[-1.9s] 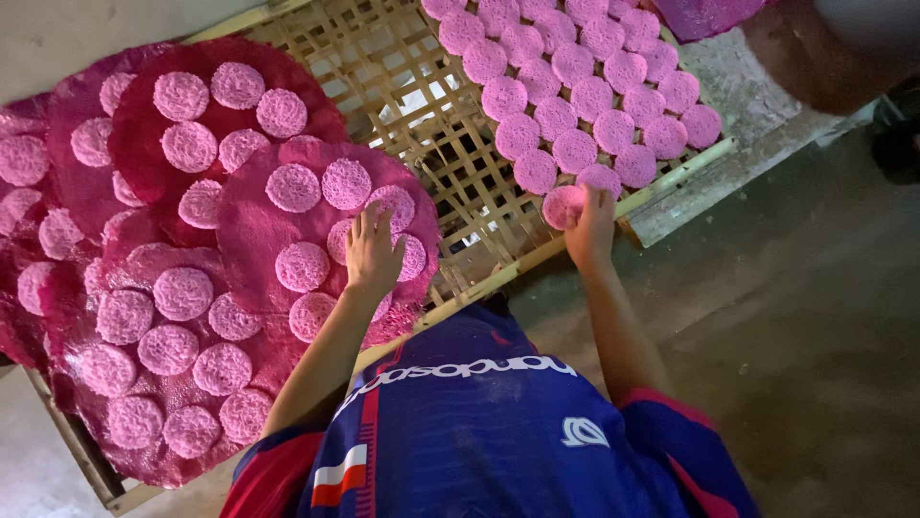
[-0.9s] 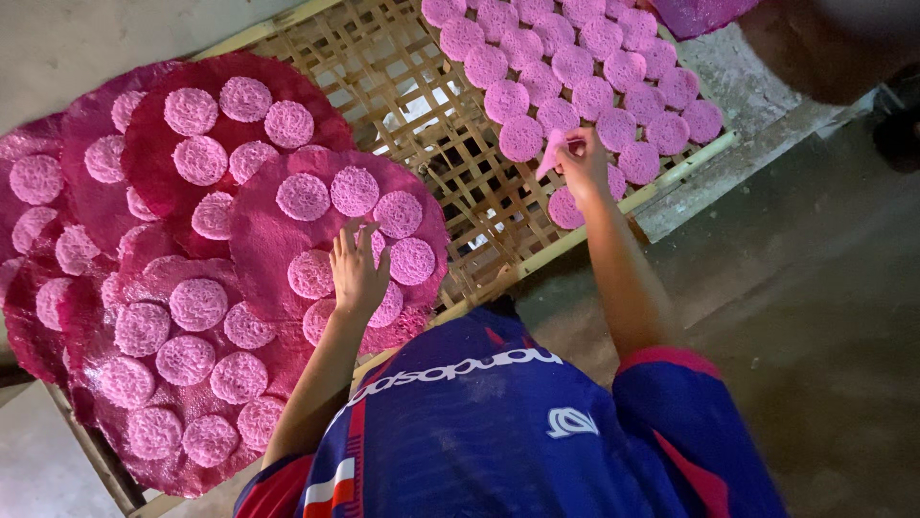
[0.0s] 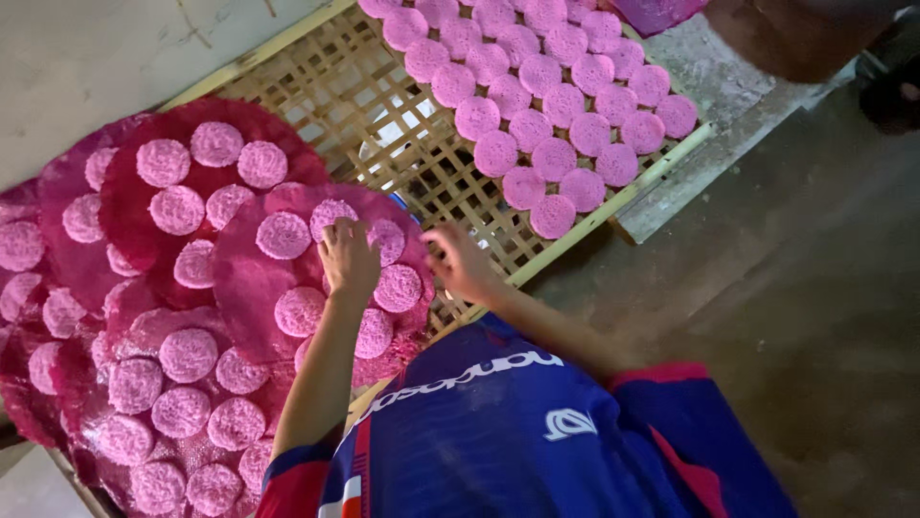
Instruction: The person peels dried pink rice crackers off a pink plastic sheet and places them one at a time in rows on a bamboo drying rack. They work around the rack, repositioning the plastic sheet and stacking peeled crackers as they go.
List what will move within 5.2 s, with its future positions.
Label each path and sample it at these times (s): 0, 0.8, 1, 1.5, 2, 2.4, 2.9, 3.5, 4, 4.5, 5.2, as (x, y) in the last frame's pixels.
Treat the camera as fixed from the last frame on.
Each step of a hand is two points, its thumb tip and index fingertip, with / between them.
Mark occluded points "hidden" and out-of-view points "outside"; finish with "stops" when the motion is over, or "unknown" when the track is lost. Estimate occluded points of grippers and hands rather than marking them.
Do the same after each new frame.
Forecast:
round pink rice cracker: (384, 240) outside outside stops
round pink rice cracker: (283, 235) (283, 235) (283, 235) (310, 202) (370, 145) (392, 31) (387, 22) stops
round pink rice cracker: (333, 220) (333, 220) (333, 220) (333, 220) (348, 209) (360, 201) (395, 164) (408, 49) stops
round pink rice cracker: (368, 261) (368, 261) (368, 261) (368, 261) (368, 261) (368, 261) (368, 261) (366, 245) (415, 146) (430, 83) (433, 83)
round pink rice cracker: (398, 288) (398, 288) (398, 288) (398, 288) (398, 288) (398, 288) (398, 288) (398, 288) (398, 288) (418, 247) (433, 144)
left hand: (376, 247)/(364, 228) (338, 156)/(303, 144) (340, 150)/(307, 136) (298, 149)/(257, 145) (359, 94)/(316, 83) (326, 153)/(307, 155) (382, 91)/(355, 98) (348, 207)/(327, 199) (401, 189)/(370, 176) (403, 206)/(387, 202) (306, 250)/(277, 250)
right hand: (430, 262)/(429, 243) outside outside (363, 54)/(351, 44) (347, 71)/(346, 85) outside (380, 84)/(375, 110) outside (403, 84)/(395, 86) (421, 58)/(413, 41) (435, 129)/(424, 111)

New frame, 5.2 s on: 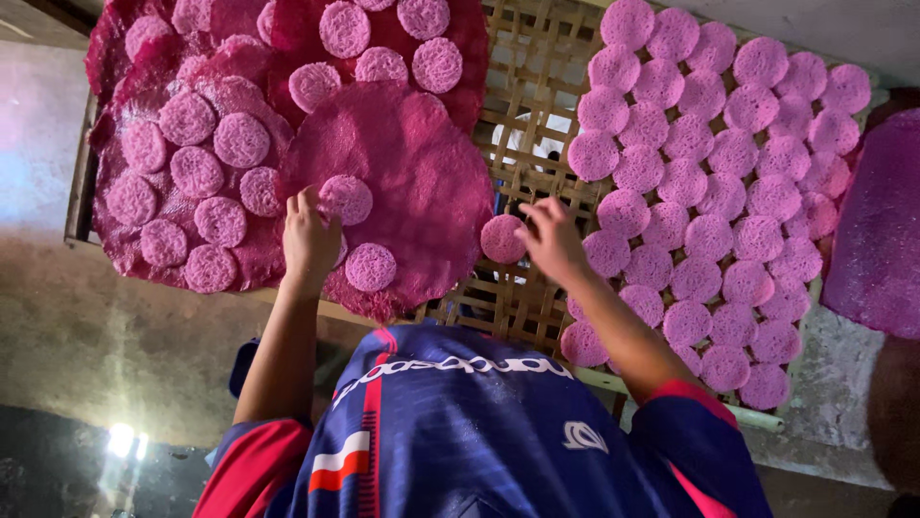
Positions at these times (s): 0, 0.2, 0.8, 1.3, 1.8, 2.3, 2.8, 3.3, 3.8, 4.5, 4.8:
pink plastic sheet: (385, 191) (385, 191) (385, 191) (385, 191) (385, 191) (385, 191) (385, 191) (385, 191) (385, 191) (385, 191) (375, 214)
round pink rice cracker: (503, 239) (501, 240) (576, 200) (562, 211) stops
round pink rice cracker: (345, 200) (345, 202) (370, 195) (511, 245) (545, 254) stops
round pink rice cracker: (336, 249) (336, 249) (336, 249) (336, 249) (318, 272) (474, 312) (522, 303) (534, 295) stops
round pink rice cracker: (369, 266) (369, 266) (369, 266) (369, 266) (369, 266) (369, 266) (362, 293) (491, 339) (515, 343) stops
left hand: (328, 212)/(309, 189) (329, 203)/(313, 197) (373, 195)/(366, 208) (376, 268)/(386, 230) (308, 276)/(302, 268) (352, 339)/(360, 307) (326, 317)/(325, 295) (342, 346)/(345, 325) (327, 321)/(330, 303) (286, 280)/(285, 268) (271, 287)/(274, 272)
right hand: (517, 231)/(526, 207) (507, 244)/(515, 228) (589, 195)/(596, 183) (523, 250)/(525, 241) (536, 268)/(554, 248) (465, 324)/(475, 303) (501, 324)/(518, 308) (478, 355)/(488, 347) (527, 302)/(544, 294) (450, 235)/(478, 219) (429, 228)/(438, 225)

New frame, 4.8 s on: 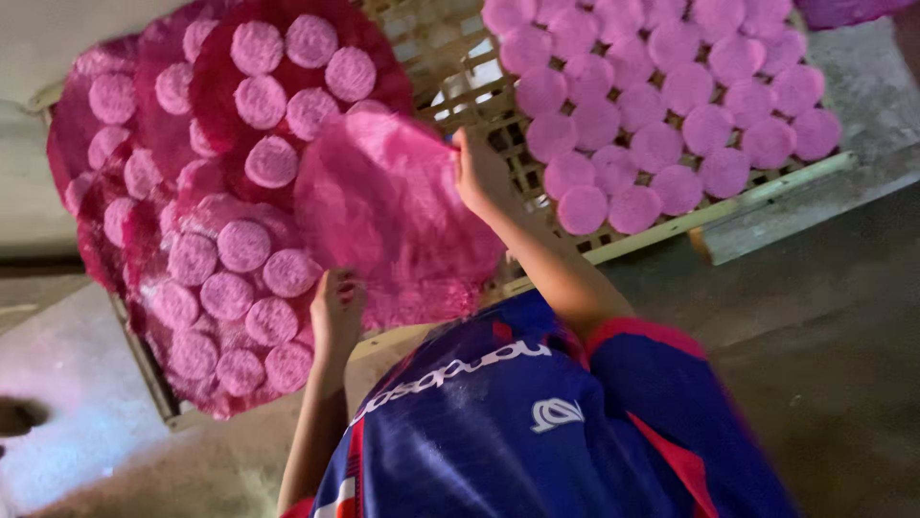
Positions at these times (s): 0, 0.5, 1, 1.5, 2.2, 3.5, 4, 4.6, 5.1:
pink plastic sheet: (395, 204) outside hidden hidden hidden hidden hidden hidden hidden
round pink rice cracker: hidden (486, 3) (486, 3) (529, 147) (566, 273) hidden hidden hidden hidden
round pink rice cracker: (376, 102) (376, 102) (376, 102) (376, 102) (376, 102) outside stops
round pink rice cracker: (310, 40) (310, 40) (310, 40) (310, 40) (310, 40) (310, 40) (341, 1) outside outside
round pink rice cracker: (256, 48) (256, 48) (256, 48) (256, 48) (256, 48) (256, 48) (256, 48) (275, 27) (459, 33)
round pink rice cracker: (349, 73) (349, 73) (349, 73) (349, 73) (349, 73) (349, 73) (349, 73) (349, 73) (376, 61)
left hand: (360, 282)/(353, 269) (432, 214)/(423, 206) (401, 113)/(381, 106) (384, 126)/(371, 123) (394, 277)/(394, 253) (319, 2)/outside outside outside (357, 48)/(347, 12)
right hand: (452, 147)/(457, 137) outside outside (462, 158)/(450, 148) (595, 245)/(613, 222) outside outside outside (450, 6)/outside

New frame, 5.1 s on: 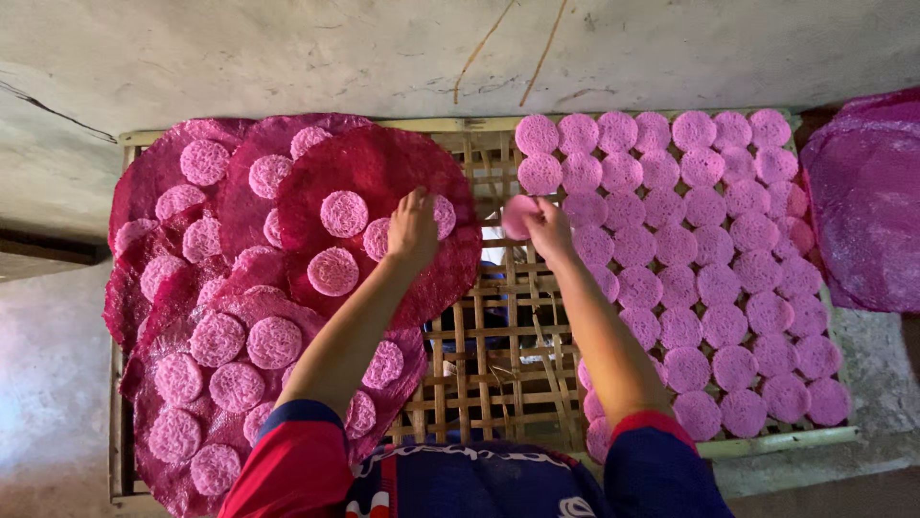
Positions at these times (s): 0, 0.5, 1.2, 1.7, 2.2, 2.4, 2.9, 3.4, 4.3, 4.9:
dark red plastic sheet: (378, 227) (378, 227) (378, 227) (378, 227) (378, 227) (378, 227) (378, 227) (378, 227) (422, 296) (904, 203)
round pink rice cracker: (519, 217) (546, 211) stops
round pink rice cracker: (440, 217) (457, 222) (544, 247) stops
round pink rice cracker: (379, 239) (379, 239) (395, 238) (527, 296) (555, 289) stops
round pink rice cracker: (333, 270) (333, 270) (333, 270) (338, 265) (414, 292) (478, 322) (544, 335) (552, 330) stops
round pink rice cracker: (344, 213) (344, 213) (344, 213) (344, 213) (344, 213) (344, 213) (346, 228) (498, 378) (562, 365) (562, 365)
left hand: (433, 223)/(435, 194) (460, 229)/(451, 230) (389, 236)/(378, 230) (349, 272)/(328, 248) (415, 287)/(422, 291) (446, 320)/(454, 299) (345, 224)/(326, 217) (450, 411)/(447, 361) (469, 460)/(472, 429) (467, 408)/(449, 382)
right hand: (523, 212)/(523, 200) (514, 224)/(511, 221) (546, 253)/(562, 221) (532, 294)/(535, 279) (516, 296)/(521, 280) (500, 323)/(493, 310) (561, 341)/(568, 319) (503, 396)/(510, 378) (490, 353)/(497, 346) outside

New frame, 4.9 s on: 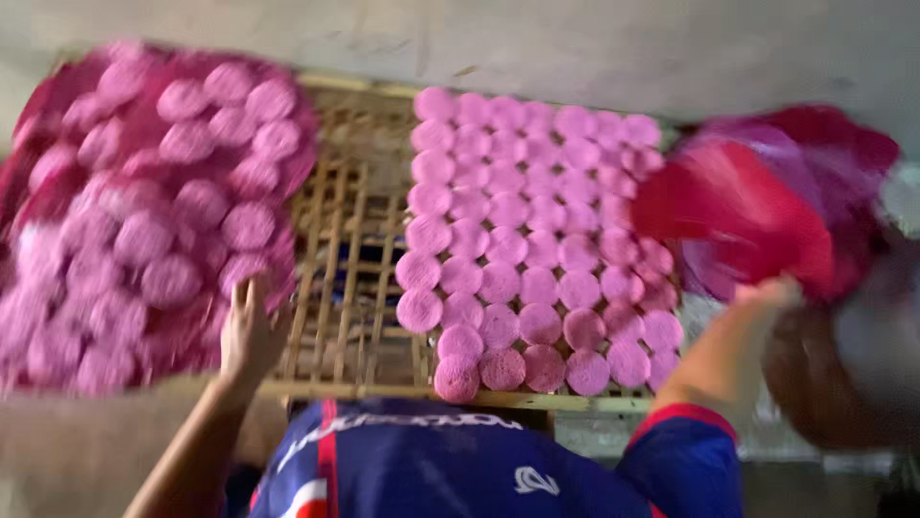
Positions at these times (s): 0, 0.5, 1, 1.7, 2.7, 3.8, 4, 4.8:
magenta plastic sheet: hidden (234, 246) (234, 246) (234, 246) (234, 246) (220, 247) (204, 228) (165, 173)
round pink rice cracker: hidden (252, 255) (272, 322) (392, 349) (393, 356) hidden hidden hidden
round pink rice cracker: (144, 237) (144, 237) (144, 237) (143, 241) (392, 390) hidden hidden hidden
round pink rice cracker: (170, 281) (170, 281) (170, 281) (170, 281) (163, 295) (388, 119) (378, 87) (388, 81)
left hand: (285, 304)/(271, 275) (232, 246)/(235, 229) (261, 330)/(261, 307) (138, 255)/(118, 227) (155, 292)/(149, 260) (140, 208)/(153, 195) (120, 192)/(124, 182) (181, 172)/(161, 149)
right hand: (795, 256)/(793, 259) (598, 194)/(614, 183) (278, 326)/(281, 312) (389, 351)/(406, 334) (385, 389)/(396, 372) (389, 107)/(390, 89) (376, 78)/(376, 56) (299, 136)/(294, 110)

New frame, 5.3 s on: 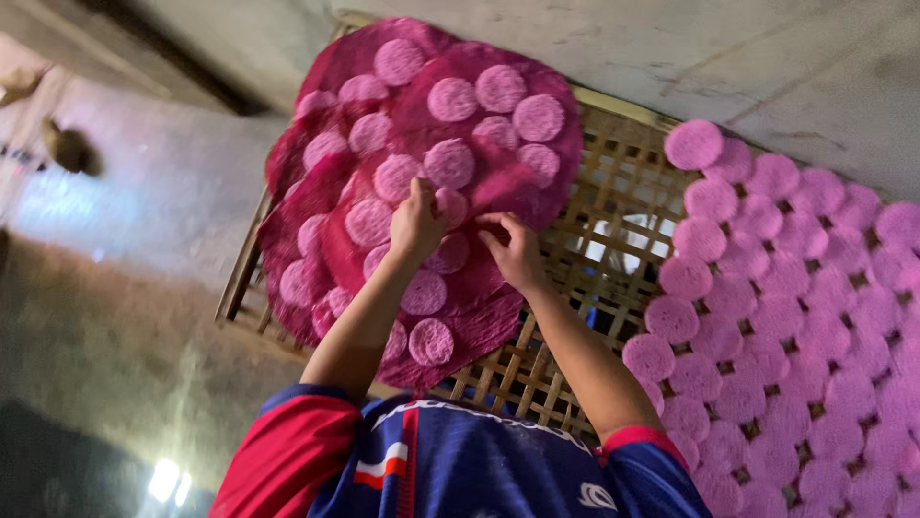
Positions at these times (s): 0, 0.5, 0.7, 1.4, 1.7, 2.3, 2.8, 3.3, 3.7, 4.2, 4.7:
round pink rice cracker: (448, 206) (640, 200) (665, 190) (663, 179) stops
round pink rice cracker: (448, 163) (448, 163) (453, 173) (572, 224) (651, 227) (652, 221) (629, 216) stops
round pink rice cracker: (447, 252) (447, 252) (447, 252) (447, 252) (447, 252) (456, 259) (509, 229) (550, 278) (576, 315) (650, 306) (631, 265)
round pink rice cracker: (398, 177) (398, 177) (398, 177) (398, 177) (398, 177) (398, 177) (398, 177) (398, 177) (387, 163) (379, 178) (449, 242)
left hand: (442, 209)/(429, 188) (461, 188)/(447, 155) (445, 179)/(435, 146) (523, 242)/(510, 199) (446, 257)/(447, 229) (444, 255)/(445, 239) (515, 244)/(508, 233) (392, 171)/(356, 136) (373, 152)/(362, 146) (386, 175)/(377, 175) (446, 247)/(447, 237)
right hand: (478, 231)/(480, 218) (648, 193)/(655, 171) (675, 181)/(689, 156) (584, 223)/(585, 207) (658, 230)/(671, 209) (675, 180)/(692, 179) (540, 217)/(533, 219) (569, 263)/(565, 244) (589, 306)/(595, 290) (665, 291)/(675, 278) (637, 264)/(662, 239)

